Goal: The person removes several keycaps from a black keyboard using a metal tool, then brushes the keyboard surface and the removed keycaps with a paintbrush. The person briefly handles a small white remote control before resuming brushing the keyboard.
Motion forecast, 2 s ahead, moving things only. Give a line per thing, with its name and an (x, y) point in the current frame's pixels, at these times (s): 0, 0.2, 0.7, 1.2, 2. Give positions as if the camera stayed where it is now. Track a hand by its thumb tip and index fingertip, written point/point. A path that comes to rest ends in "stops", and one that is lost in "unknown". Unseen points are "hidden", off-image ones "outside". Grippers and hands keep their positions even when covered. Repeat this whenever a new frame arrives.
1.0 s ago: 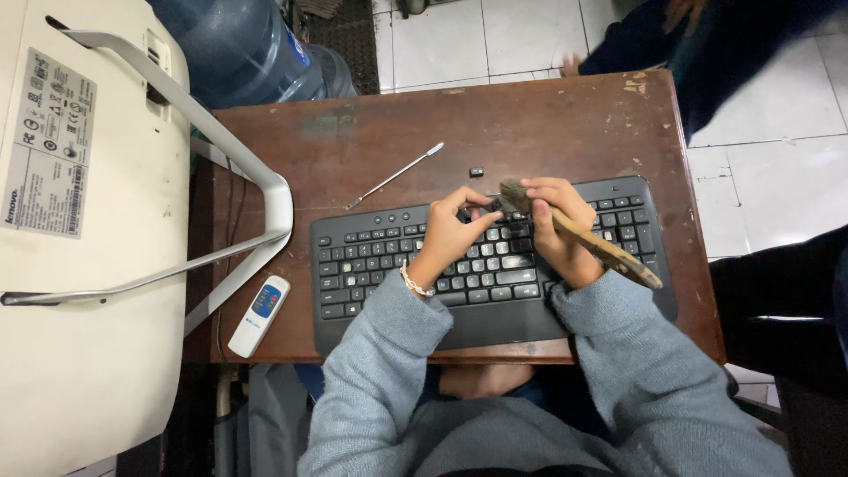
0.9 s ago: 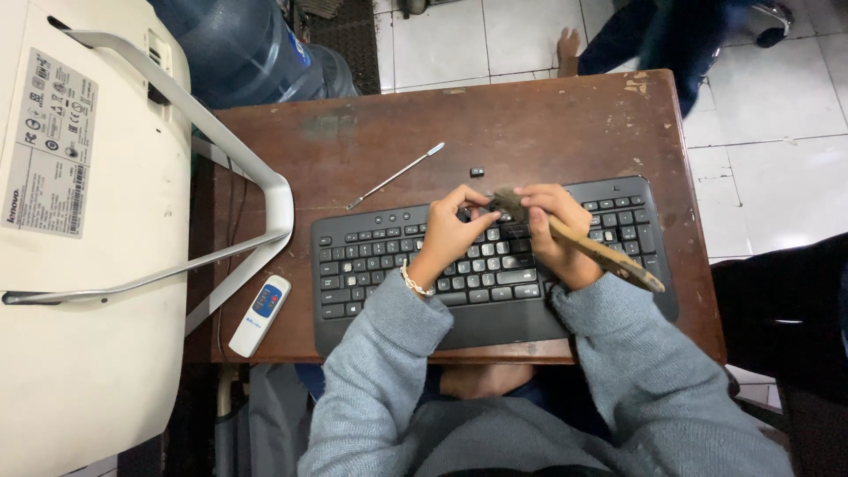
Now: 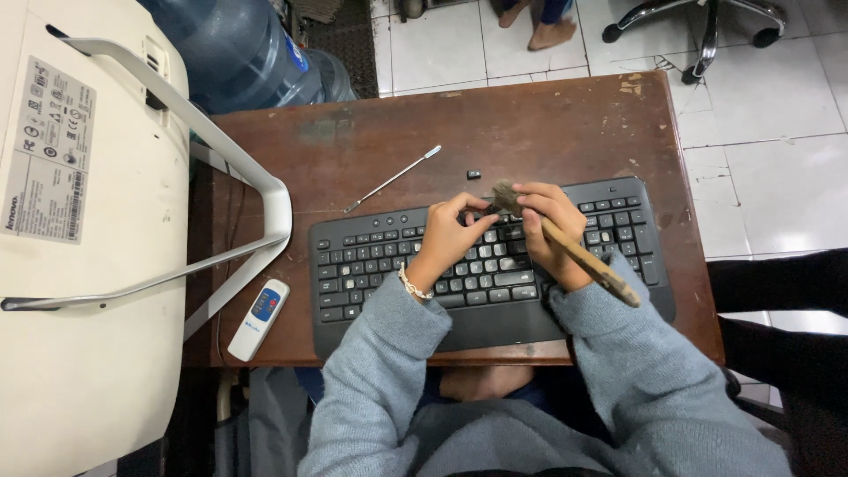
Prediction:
wooden-handled paintbrush: (567, 242) (567, 245) (565, 251) (526, 235) (523, 234)
left hand: (493, 219)/(487, 206) (492, 217)/(486, 205) (490, 214)/(486, 202) (490, 206)/(490, 196) (493, 209)/(490, 185)
right hand: (529, 207)/(517, 201) (531, 210)/(519, 199) (526, 214)/(514, 199) (502, 202)/(493, 194) (501, 203)/(497, 193)

